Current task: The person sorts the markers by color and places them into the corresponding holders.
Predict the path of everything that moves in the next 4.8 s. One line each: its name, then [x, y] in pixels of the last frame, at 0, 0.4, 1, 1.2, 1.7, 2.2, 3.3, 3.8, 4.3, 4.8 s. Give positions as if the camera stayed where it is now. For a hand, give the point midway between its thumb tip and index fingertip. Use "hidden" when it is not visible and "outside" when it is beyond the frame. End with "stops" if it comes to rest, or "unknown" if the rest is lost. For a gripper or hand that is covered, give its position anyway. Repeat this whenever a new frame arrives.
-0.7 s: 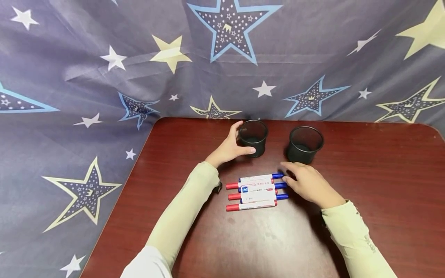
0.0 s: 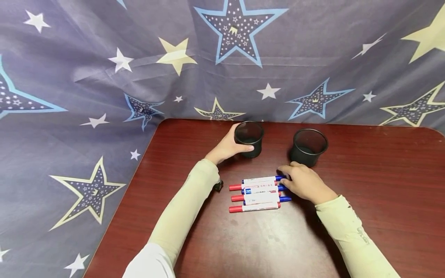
black mesh pen holder: [249, 139] [238, 141] stops
blue-capped white marker: [264, 180] [264, 181] [263, 180] [262, 179] [263, 176] [261, 171] [268, 168] [272, 162] [270, 152] [264, 143]
left hand: [243, 136] [233, 138] stops
right hand: [273, 175] [274, 176] [276, 177] [275, 178] [275, 176] [275, 172] [272, 164] [270, 156] [266, 143] [259, 133]

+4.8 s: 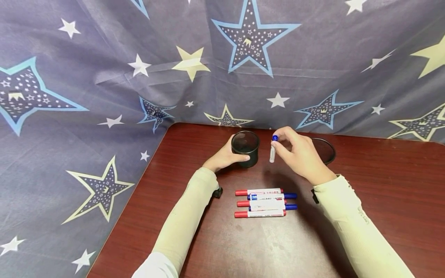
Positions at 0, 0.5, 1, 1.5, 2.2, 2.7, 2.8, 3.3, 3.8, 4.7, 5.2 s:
blue-capped white marker: [273, 149] [267, 143] [264, 136] [258, 131] [251, 132] [246, 136] [245, 137] [242, 138] [240, 143] stops
right hand: [268, 140] [261, 134] [258, 127] [253, 121] [244, 121] [238, 127] [237, 128] [235, 130] [233, 134] stops

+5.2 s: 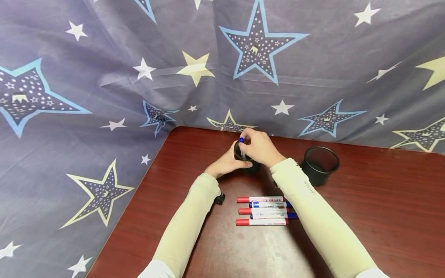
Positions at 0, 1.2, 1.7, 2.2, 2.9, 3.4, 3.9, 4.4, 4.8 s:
blue-capped white marker: [274, 205] [274, 205] [274, 205] [274, 205] [274, 205] [274, 205] [276, 204] [284, 200] [290, 198]
right hand: [235, 142] [244, 134] [263, 149] [283, 181] [287, 205] [288, 205] [290, 203] [294, 196] [295, 190]

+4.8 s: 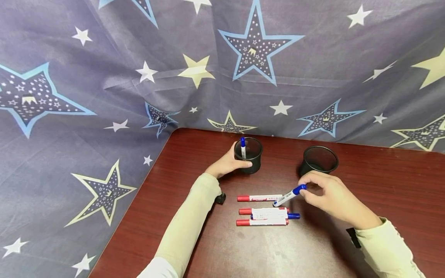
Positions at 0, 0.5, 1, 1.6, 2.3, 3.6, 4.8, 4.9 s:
blue-capped white marker: [289, 196] [291, 178] [279, 155] [266, 140] [256, 137] [253, 147] [245, 152] [245, 152]
right hand: [294, 189] [288, 170] [276, 145] [261, 129] [250, 126] [246, 138] stops

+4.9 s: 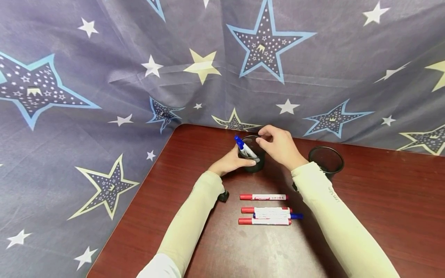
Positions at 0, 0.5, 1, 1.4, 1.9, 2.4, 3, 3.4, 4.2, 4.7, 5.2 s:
blue-capped white marker: [278, 216] [278, 216] [278, 216] [278, 216] [280, 216] [281, 215] [283, 207] [290, 196] [274, 166] [266, 149] [259, 143]
right hand: [253, 137] [262, 155] [280, 198] [288, 213] [294, 217] [292, 216] [290, 204] [288, 190] [271, 160] [263, 141] [254, 134]

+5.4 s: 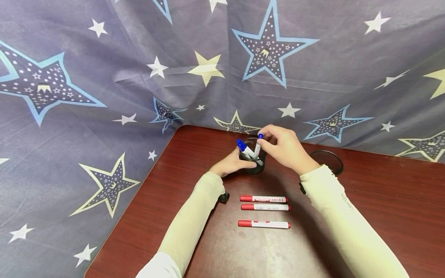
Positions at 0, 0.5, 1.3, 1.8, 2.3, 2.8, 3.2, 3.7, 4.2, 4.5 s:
right hand: [253, 139] [248, 149] [248, 148] [266, 145] [320, 152] [322, 166] [316, 165] [312, 168] stops

